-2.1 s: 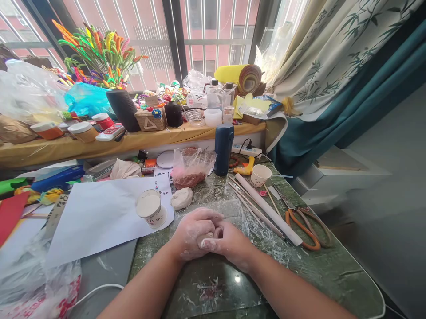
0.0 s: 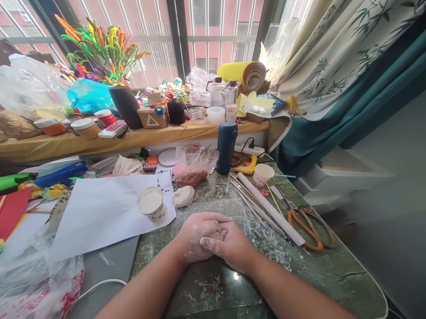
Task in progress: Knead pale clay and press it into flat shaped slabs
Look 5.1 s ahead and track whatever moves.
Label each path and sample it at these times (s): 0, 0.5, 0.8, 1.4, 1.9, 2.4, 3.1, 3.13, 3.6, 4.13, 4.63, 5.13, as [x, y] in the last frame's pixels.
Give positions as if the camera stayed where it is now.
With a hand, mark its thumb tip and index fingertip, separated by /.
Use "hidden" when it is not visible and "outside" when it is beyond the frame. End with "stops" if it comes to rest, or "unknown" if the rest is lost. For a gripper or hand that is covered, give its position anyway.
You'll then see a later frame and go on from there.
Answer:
pale clay lump: [212, 238] [207, 233] [190, 209] [195, 210] [199, 211] [193, 207] [191, 205] [190, 205] [190, 204] [188, 201] [187, 203] [180, 201]
left hand: [225, 243]/[229, 239] [222, 230]/[221, 235] [205, 204]/[201, 210] [205, 212]/[204, 213] [209, 214]/[207, 216] [207, 210]/[203, 212] [205, 207]/[202, 209] [204, 207]/[201, 209] [204, 206]/[201, 209] [204, 203]/[200, 206] [203, 204]/[199, 208] [198, 201]/[193, 207]
right hand: [201, 244]/[197, 241] [215, 219]/[207, 238] [266, 177]/[259, 175] [252, 182]/[260, 188] [253, 183]/[260, 186] [254, 174]/[253, 179] [194, 295]/[189, 251] [194, 302]/[187, 257] [212, 273]/[214, 236] [194, 263]/[202, 223] [198, 309]/[203, 248] outside/[172, 262]

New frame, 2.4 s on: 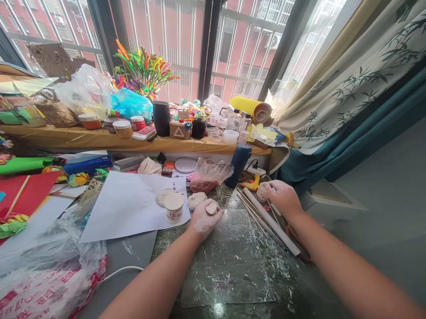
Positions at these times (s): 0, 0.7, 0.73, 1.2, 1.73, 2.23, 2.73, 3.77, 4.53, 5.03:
pale clay lump: [211, 208] [209, 206] [209, 206] [209, 205] [207, 202] [207, 204] [202, 201] hidden [204, 205] [205, 206]
left hand: [223, 212]/[219, 214] [221, 210]/[218, 211] [221, 209]/[218, 211] [221, 208]/[218, 211] [221, 206]/[216, 208] [220, 206]/[216, 209] [219, 203]/[212, 207] [210, 199]/[209, 203] [218, 204]/[214, 209] [219, 206]/[215, 210]
right hand: [262, 188]/[259, 192] [212, 282]/[205, 247] [213, 288]/[204, 252] [226, 267]/[226, 238] [211, 256]/[216, 224] [216, 295]/[217, 246] [194, 311]/[193, 252] [216, 302]/[206, 255] [238, 267]/[234, 241] [241, 262]/[234, 241]

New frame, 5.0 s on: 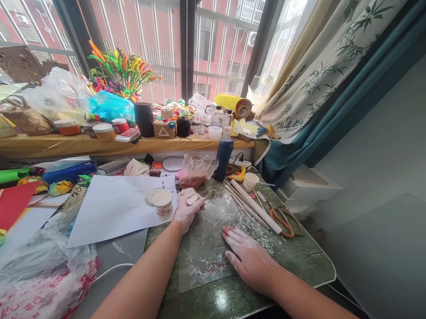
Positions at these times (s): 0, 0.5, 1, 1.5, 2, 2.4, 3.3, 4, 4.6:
right hand: [230, 247]/[223, 229] [233, 234]/[226, 227] [232, 251]/[221, 241] [234, 256]/[222, 245] [229, 245]/[226, 229] [206, 236]/[214, 210] [243, 181]/[248, 187] [217, 220]/[214, 210] [205, 262]/[205, 225]

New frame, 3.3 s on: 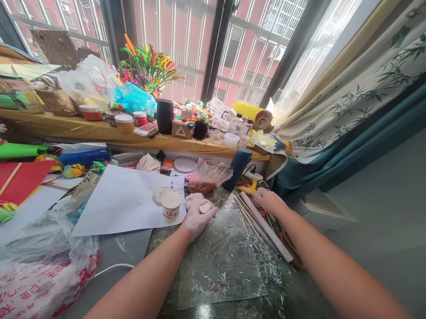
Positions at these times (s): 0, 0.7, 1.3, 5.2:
right hand: [255, 195]/[258, 201] [226, 233]/[221, 220] [209, 277]/[212, 236] [215, 290]/[208, 251]

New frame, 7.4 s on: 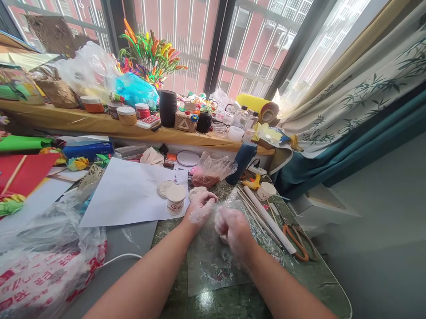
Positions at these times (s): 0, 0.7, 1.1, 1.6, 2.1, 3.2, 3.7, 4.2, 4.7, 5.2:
pale clay lump: [224, 237] [224, 237] [228, 232] [227, 232] [226, 234] [222, 228] [229, 230] [229, 228] [239, 218] [232, 225]
right hand: [220, 209]/[227, 231] [227, 196]/[232, 214] [228, 219]/[229, 211] [226, 241]/[227, 225] [225, 242]/[220, 222] [220, 230]/[220, 216] [230, 241]/[220, 224] [227, 237]/[220, 221] [242, 210]/[237, 208] [232, 234]/[227, 217]

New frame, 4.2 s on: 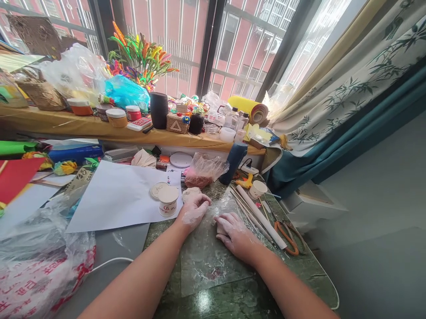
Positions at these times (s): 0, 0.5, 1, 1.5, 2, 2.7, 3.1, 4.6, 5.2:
pale clay lump: [221, 228] [231, 217] [225, 224] [223, 230] [230, 218] [232, 217] [227, 228] hidden hidden
right hand: [220, 236]/[213, 221] [234, 209]/[229, 207] [225, 234]/[220, 217] [224, 239]/[221, 222] [231, 216]/[226, 215] [232, 209]/[227, 204] [234, 198]/[236, 214] unknown

